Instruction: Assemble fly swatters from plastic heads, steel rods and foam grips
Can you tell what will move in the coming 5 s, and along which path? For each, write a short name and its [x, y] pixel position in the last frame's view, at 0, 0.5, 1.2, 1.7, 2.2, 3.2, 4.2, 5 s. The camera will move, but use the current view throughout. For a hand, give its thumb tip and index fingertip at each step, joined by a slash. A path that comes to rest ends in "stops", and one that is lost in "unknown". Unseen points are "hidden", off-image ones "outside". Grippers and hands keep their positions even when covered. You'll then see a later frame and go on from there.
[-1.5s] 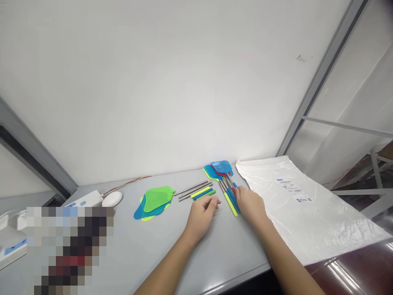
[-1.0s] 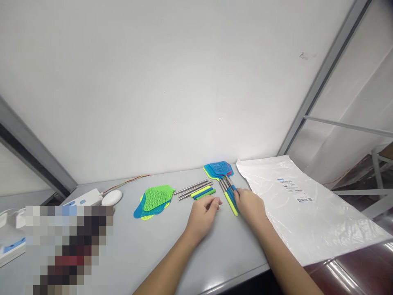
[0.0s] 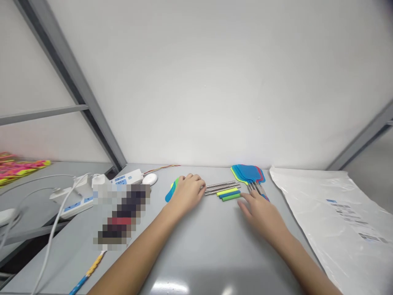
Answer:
telescopic steel rod: [221, 191] [221, 191] [222, 186] [233, 191] [236, 189] [237, 194] [230, 207] [223, 199]
left hand: [206, 187]/[206, 191] [200, 188]/[202, 190] [202, 183]/[204, 185] [211, 193]/[224, 192] [222, 202]/[229, 196] [214, 191]/[214, 179] [220, 203]/[208, 212] [220, 197]/[206, 206]
right hand: [242, 202]/[242, 197] [239, 195]/[239, 198] [246, 200]/[241, 199] [251, 193]/[247, 194] [251, 194]/[246, 191] [251, 200]/[249, 198] [241, 211]/[239, 209] [240, 199]/[240, 195]

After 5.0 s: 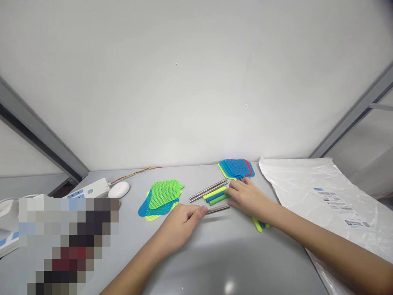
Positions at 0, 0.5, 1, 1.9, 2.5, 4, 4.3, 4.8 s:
telescopic steel rod: [209, 211] [207, 206] [207, 206] [211, 205] [212, 206] [213, 204] [214, 204] [216, 206]
green foam grip: [219, 199] [219, 205] [240, 193] [241, 197] [242, 198] [246, 199] stops
left hand: [206, 208]/[190, 221] [205, 203]/[191, 219] [203, 204]/[195, 222] [205, 205]/[192, 219] [205, 206]/[194, 218] [204, 206]/[201, 215] [206, 207]/[202, 215] [209, 208]/[201, 220]
right hand: [230, 201]/[230, 196] [227, 202]/[229, 201] [248, 196]/[241, 194] [251, 200]/[245, 196] [250, 200]/[243, 198] [252, 199]/[246, 199] [253, 201]/[247, 200] [250, 202]/[248, 205]

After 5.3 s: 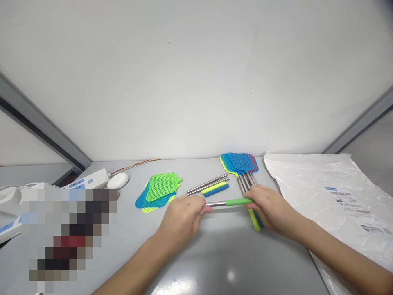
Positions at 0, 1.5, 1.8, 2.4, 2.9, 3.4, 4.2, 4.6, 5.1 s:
telescopic steel rod: [215, 204] [210, 200] [208, 200] [210, 200] [199, 198] [198, 194] [207, 195] [215, 184] [217, 184]
green foam grip: [241, 202] [235, 203] [234, 204] [236, 200] [225, 201] [222, 190] [226, 189] [233, 182] [235, 182]
green mesh swatter head: [163, 185] [163, 185] [163, 185] [163, 185] [163, 185] [163, 185] [163, 185] [170, 185] [168, 176]
left hand: [208, 205]/[199, 218] [197, 200]/[192, 205] [196, 199]/[192, 203] [195, 198]/[192, 203] [185, 193]/[187, 199] [182, 194]/[182, 203] [192, 201]/[187, 204] [176, 191]/[168, 171] [167, 180]/[170, 178]
right hand: [247, 204]/[245, 204] [246, 207]/[257, 215] [246, 210]/[258, 218] [253, 207]/[248, 206] [245, 205]/[246, 226] [242, 186]/[246, 207] [235, 185]/[242, 200] [242, 177]/[248, 194] [246, 178]/[249, 194]

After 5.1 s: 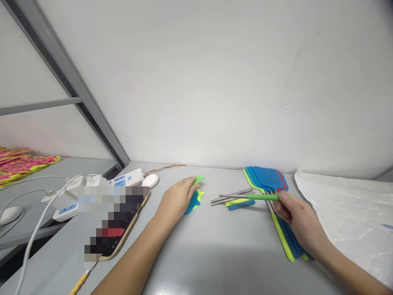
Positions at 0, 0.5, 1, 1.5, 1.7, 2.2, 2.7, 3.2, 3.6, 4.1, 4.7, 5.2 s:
telescopic steel rod: [246, 197] [257, 186] [255, 186] [254, 187] [252, 186] [251, 187] [252, 193] [254, 193] [252, 185] [226, 216] [229, 213] [228, 219]
green foam grip: [266, 197] [277, 189] [275, 189] [274, 190] [272, 189] [270, 190] [272, 194] [274, 194] [271, 189] [252, 245] [255, 238] [239, 242]
green mesh swatter head: [194, 181] [206, 178] [208, 179] [206, 179] [205, 179] [202, 178] [201, 195] [201, 196] [197, 172] [190, 177] [194, 183] [204, 172]
left hand: [196, 185]/[197, 183] [198, 190]/[211, 181] [200, 193]/[215, 183] [201, 192]/[214, 184] [200, 192]/[213, 183] [189, 177]/[184, 166] [198, 181]/[203, 180] [201, 182]/[204, 181] [170, 168]/[193, 165] [201, 185]/[208, 187] [206, 188]/[214, 192] [221, 196]/[231, 199]
right hand: [280, 194]/[283, 214] [294, 188]/[291, 205] [291, 189]/[289, 206] [290, 189]/[287, 206] [290, 189]/[287, 206] [288, 189]/[286, 207] [288, 191]/[287, 209] [288, 189]/[292, 208] [288, 192]/[279, 205] [257, 258]/[271, 270] [254, 246]/[273, 261] [240, 257]/[257, 267]

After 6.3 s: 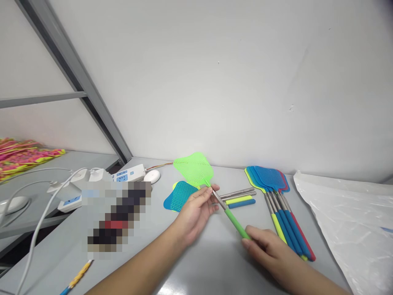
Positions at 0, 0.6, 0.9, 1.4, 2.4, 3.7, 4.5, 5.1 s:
telescopic steel rod: [225, 207] [227, 216] [212, 209] [230, 204] [224, 191] [215, 199] [213, 201] [210, 189]
green foam grip: [239, 227] [245, 252] [240, 256] hidden hidden [318, 226] [318, 215] [328, 213]
green mesh swatter head: [194, 170] [203, 171] [174, 156] [175, 165] [144, 156] [116, 173] [103, 186] [106, 168]
left hand: [212, 189]/[218, 190] [218, 194]/[226, 197] [194, 176]/[200, 176] [213, 190]/[222, 191] [200, 177]/[206, 180] [225, 197]/[231, 198] [227, 202]/[235, 204] [211, 185]/[220, 190]
right hand: [242, 240]/[259, 253] [225, 203]/[221, 221] [216, 210]/[214, 226] [239, 213]/[247, 229] [268, 210]/[265, 208] [265, 215]/[260, 212] [262, 213]/[261, 210] [269, 203]/[269, 205]

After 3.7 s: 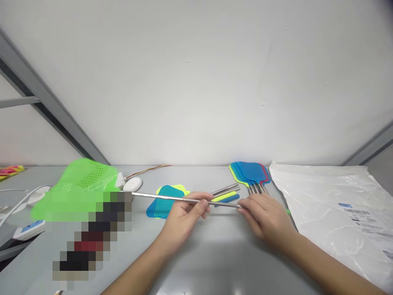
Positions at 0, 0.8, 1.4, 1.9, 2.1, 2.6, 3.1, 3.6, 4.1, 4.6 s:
telescopic steel rod: [196, 201] [194, 203] [190, 192] [188, 198] [186, 191] [182, 190] [165, 181] [159, 172] [158, 173] [156, 177]
green foam grip: [287, 212] [287, 203] [295, 199] [293, 205] [298, 200] [293, 202] [302, 188] hidden hidden hidden
green mesh swatter head: [79, 190] [60, 207] [62, 186] [39, 194] [34, 184] [37, 180] [30, 171] hidden hidden hidden
left hand: [204, 198]/[211, 198] [206, 203]/[215, 204] [190, 189]/[200, 192] [219, 198]/[227, 197] [205, 191]/[212, 192] [208, 190]/[217, 191] [194, 182]/[203, 184] [173, 171]/[182, 172] [169, 171]/[179, 172] [179, 175]/[190, 174]
right hand: [244, 210]/[240, 207] [241, 208]/[241, 205] [247, 198]/[248, 199] [241, 203]/[243, 205] [246, 198]/[247, 200] [243, 199]/[243, 197] [256, 188]/[258, 188] [262, 184]/[265, 184] [262, 183]/[269, 186] [263, 181]/[265, 180]

